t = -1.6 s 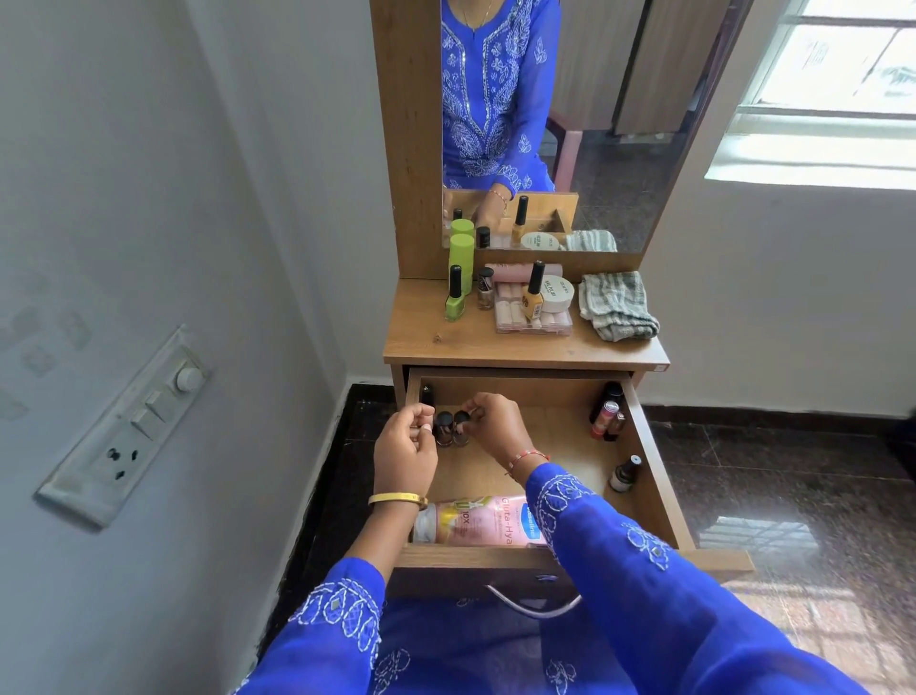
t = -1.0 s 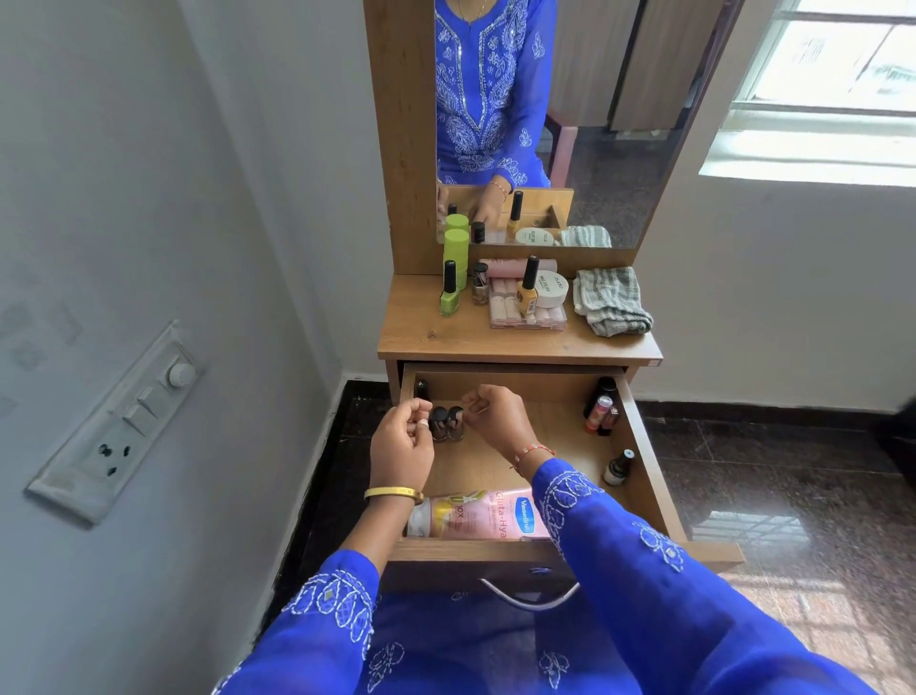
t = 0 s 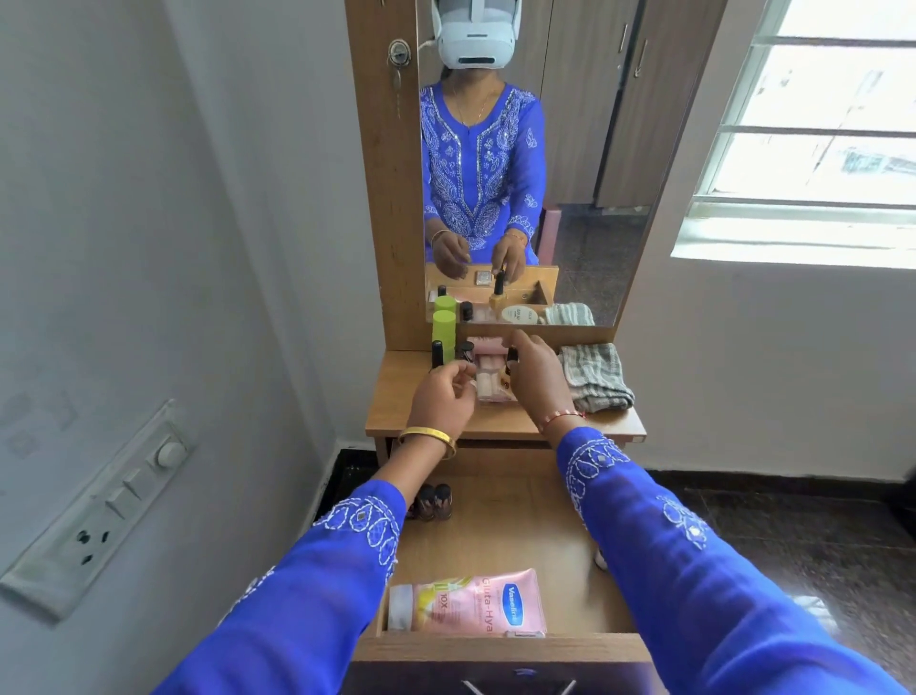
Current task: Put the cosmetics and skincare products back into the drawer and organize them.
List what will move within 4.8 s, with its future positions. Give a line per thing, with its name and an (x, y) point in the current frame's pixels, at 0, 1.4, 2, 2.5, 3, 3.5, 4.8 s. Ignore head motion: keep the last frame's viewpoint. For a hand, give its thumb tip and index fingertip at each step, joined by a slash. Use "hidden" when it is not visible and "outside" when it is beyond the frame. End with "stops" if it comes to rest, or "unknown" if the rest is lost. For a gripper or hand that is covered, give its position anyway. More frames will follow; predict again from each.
orange nail polish bottle with black cap: (510, 370) (387, 408) (377, 453) (384, 456) (391, 461) (431, 452) (436, 479)
green nail polish bottle with black cap: (437, 357) (435, 372) (435, 454) (423, 472) (422, 476) hidden (424, 477)
left hand: (469, 379)/(475, 369) (399, 398)/(388, 389) (386, 441)/(383, 431) (394, 447)/(390, 436) (402, 452)/(386, 436) (440, 452)/(422, 431) (397, 457)/(406, 448)
right hand: (525, 367)/(508, 346) (453, 356)/(446, 346) (449, 443)/(438, 431) (434, 460)/(420, 451) (435, 458)/(419, 445) (443, 437)/(438, 424) (442, 464)/(443, 454)

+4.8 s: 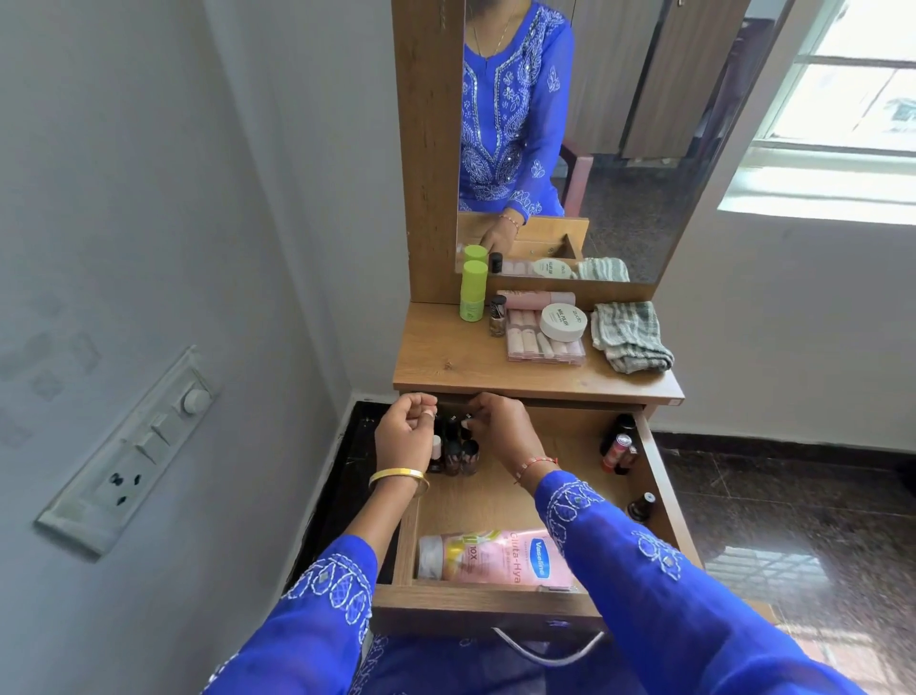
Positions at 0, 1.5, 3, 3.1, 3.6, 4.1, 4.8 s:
brown glitter nail polish bottle: (498, 317) (472, 341) (469, 402) (460, 415) (448, 445) (415, 449) (439, 456)
round white jar of nail polish remover wipes: (563, 322) (563, 322) (523, 389) (513, 409) (493, 454) (477, 494) (454, 511)
left hand: (426, 412)/(437, 403) (474, 354)/(477, 335) (482, 409)/(485, 400) (475, 421)/(478, 411) (468, 458)/(464, 442) (431, 451)/(424, 446) (451, 470)/(440, 448)
right hand: (470, 421)/(470, 410) (469, 324)/(480, 321) (520, 418)/(535, 359) (509, 440)/(522, 380) (499, 457)/(507, 421) (484, 484)/(494, 475) (463, 491)/(470, 493)

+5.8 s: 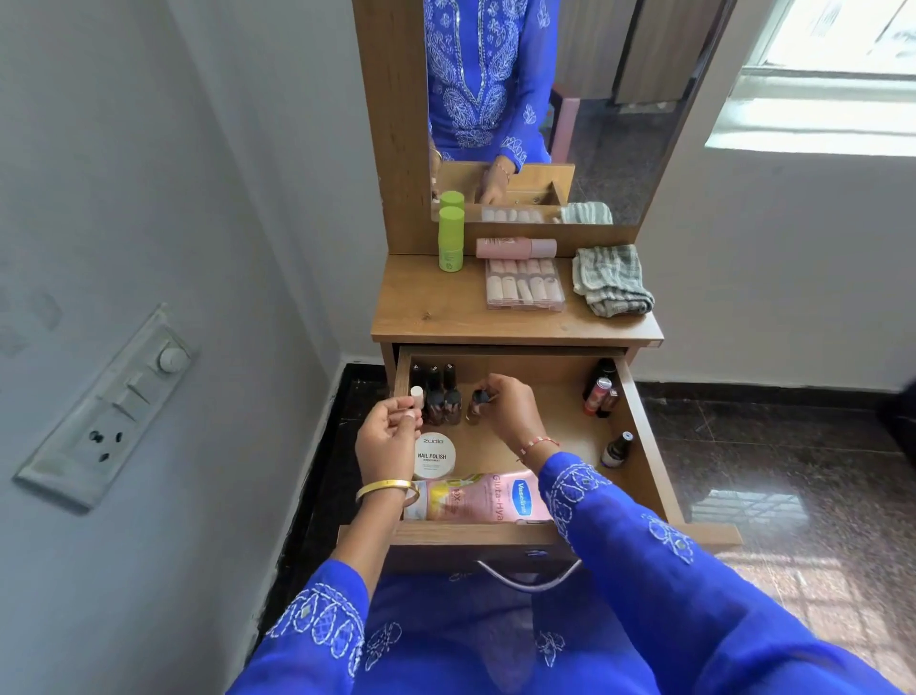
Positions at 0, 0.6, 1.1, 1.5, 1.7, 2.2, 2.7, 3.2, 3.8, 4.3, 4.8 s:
lime green cylindrical bottle: (451, 239) (451, 239) (451, 239) (451, 239) (451, 239) (451, 239) (448, 237) (441, 234) (449, 332) (482, 385) (586, 404)
left hand: (406, 409)/(414, 398) (409, 410)/(415, 401) (409, 412)/(417, 400) (414, 412)/(421, 400) (414, 413)/(423, 401) (425, 303)/(434, 295) (424, 269)/(437, 258) (419, 280)/(430, 269) (400, 314)/(441, 341) (438, 375)/(464, 398) (509, 424)/(525, 424)
right hand: (484, 411)/(476, 398) (483, 408)/(465, 391) (480, 410)/(464, 384) (491, 406)/(471, 380) (489, 396)/(474, 374) (476, 267)/(465, 255) (461, 248)/(446, 213) (449, 244)/(435, 221) (463, 324)/(456, 288) (486, 370)/(489, 357) (585, 386)/(594, 373)

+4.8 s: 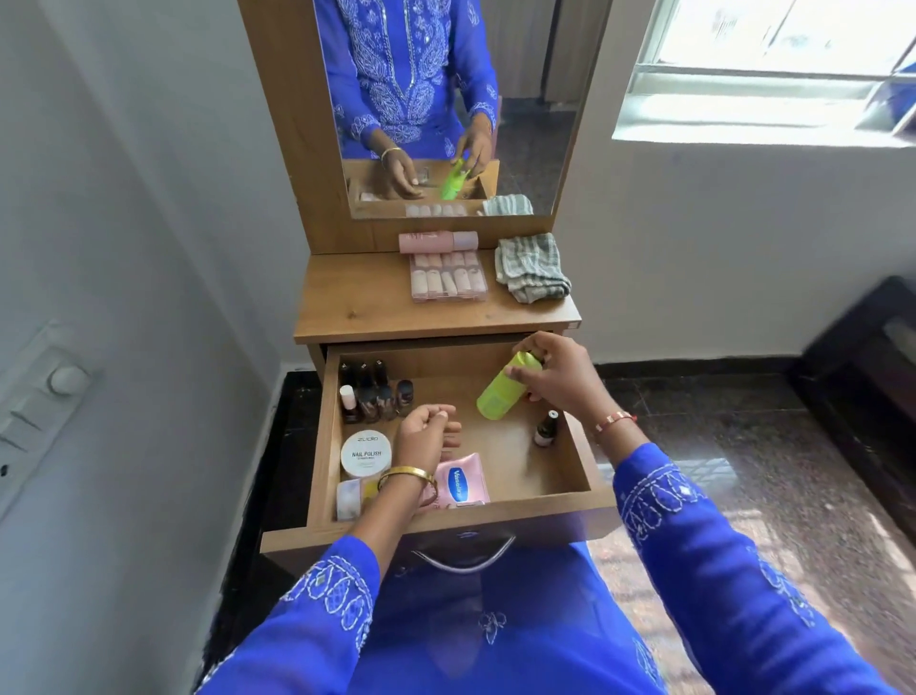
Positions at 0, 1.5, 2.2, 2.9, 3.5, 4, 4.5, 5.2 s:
lime green cylindrical bottle: (508, 387) (547, 442) (544, 440) stops
pink bottle with pale cap: (438, 242) (438, 242) (438, 242) (438, 242) (435, 242) (423, 240) (423, 323) (463, 404)
left hand: (439, 414)/(455, 412) (439, 419)/(455, 421) (439, 417)/(455, 418) (413, 308)/(430, 307) (397, 281)/(412, 280) (404, 274)/(417, 278) (428, 307)/(430, 305) (449, 398)/(450, 393)
right hand: (507, 369)/(515, 356) (554, 440)/(535, 419) (546, 435)/(535, 409) (468, 282)/(461, 260) (458, 247)/(457, 227) (435, 263)/(447, 257) (453, 308)/(451, 266) (469, 399)/(461, 382)

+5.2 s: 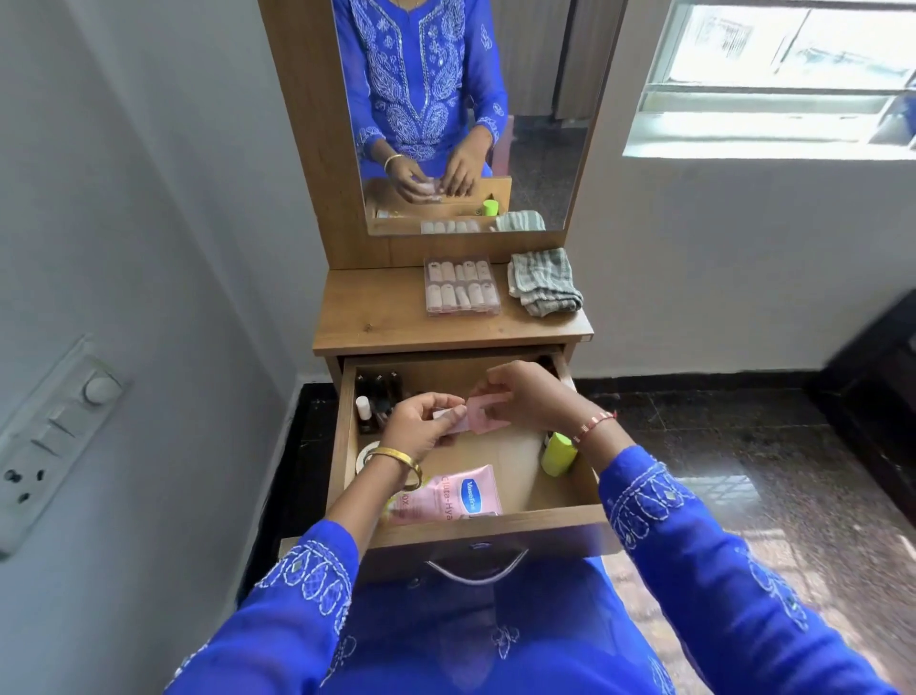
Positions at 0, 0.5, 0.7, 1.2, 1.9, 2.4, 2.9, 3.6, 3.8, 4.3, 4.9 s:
pink bottle with pale cap: (477, 416) (509, 501) (513, 501) (529, 503) (530, 486) stops
clear plastic box of press-on nails: (461, 287) (461, 287) (461, 287) (461, 287) (461, 287) (459, 283) (464, 312) (467, 329) (475, 357) (481, 414) (471, 415)
left hand: (463, 409)/(464, 405) (441, 435)/(455, 432) (438, 437)/(453, 435) (439, 437)/(452, 436) (433, 415)/(448, 415) (415, 314)/(428, 310) (419, 342)/(425, 335) (428, 349)/(433, 350) (440, 388)/(442, 380) (450, 446)/(457, 443) (449, 450)/(452, 441)
right hand: (483, 411)/(475, 394) (518, 494)/(498, 483) (523, 495)/(499, 486) (527, 485)/(507, 486) (492, 409)/(488, 416) (459, 333)/(468, 291) (484, 330)/(486, 327) (493, 348)/(497, 339) (506, 376)/(513, 356) (501, 417)/(511, 406) (499, 425)/(510, 417)

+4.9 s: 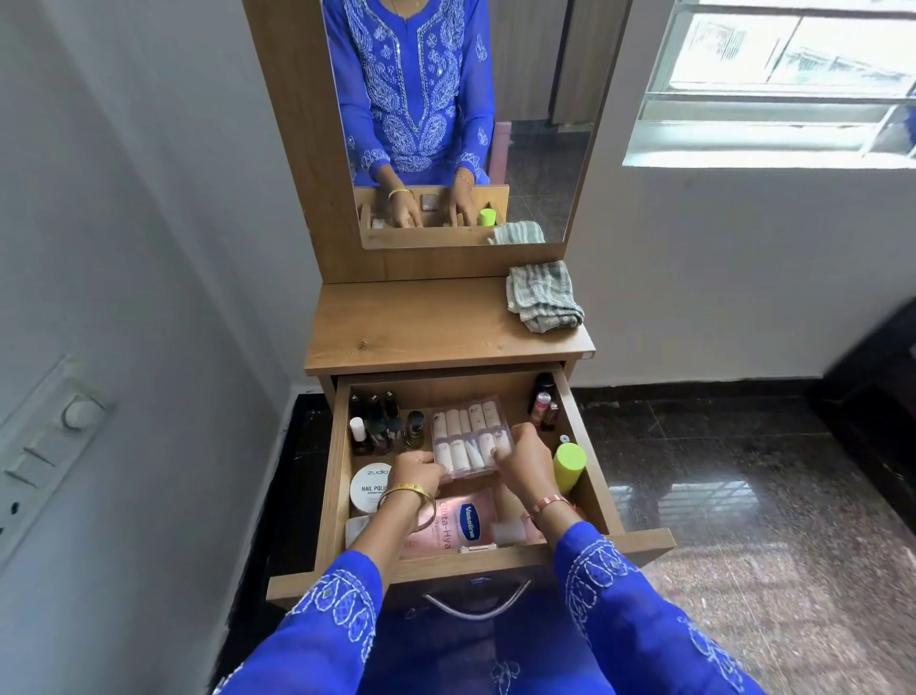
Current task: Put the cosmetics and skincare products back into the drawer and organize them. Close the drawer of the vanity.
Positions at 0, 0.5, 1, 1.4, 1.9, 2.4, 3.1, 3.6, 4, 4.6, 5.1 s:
clear plastic box of press-on nails: (469, 437) (466, 440) (464, 440) (465, 440) (465, 439) (464, 444) (463, 400) stops
wooden vanity drawer with metal handle: (458, 481) (458, 481) (458, 481) (458, 481) (458, 481) (458, 481) (463, 485) (461, 467) (458, 429) stops
left hand: (446, 473)/(449, 463) (438, 473)/(438, 460) (435, 473)/(432, 456) (435, 472)/(435, 456) (439, 471)/(435, 453) (428, 455)/(434, 442) (458, 556)/(457, 545) (455, 536)/(445, 534) (450, 483)/(439, 483) (450, 475)/(439, 475) (418, 519)/(429, 513)
right hand: (498, 447)/(509, 437) (488, 462)/(501, 442) (494, 465)/(496, 452) (495, 463)/(494, 455) (494, 466)/(491, 454) (492, 443)/(489, 405) (491, 577)/(510, 557) (494, 540)/(511, 536) (483, 486)/(500, 480) (485, 483)/(497, 468) (525, 497)/(538, 486)

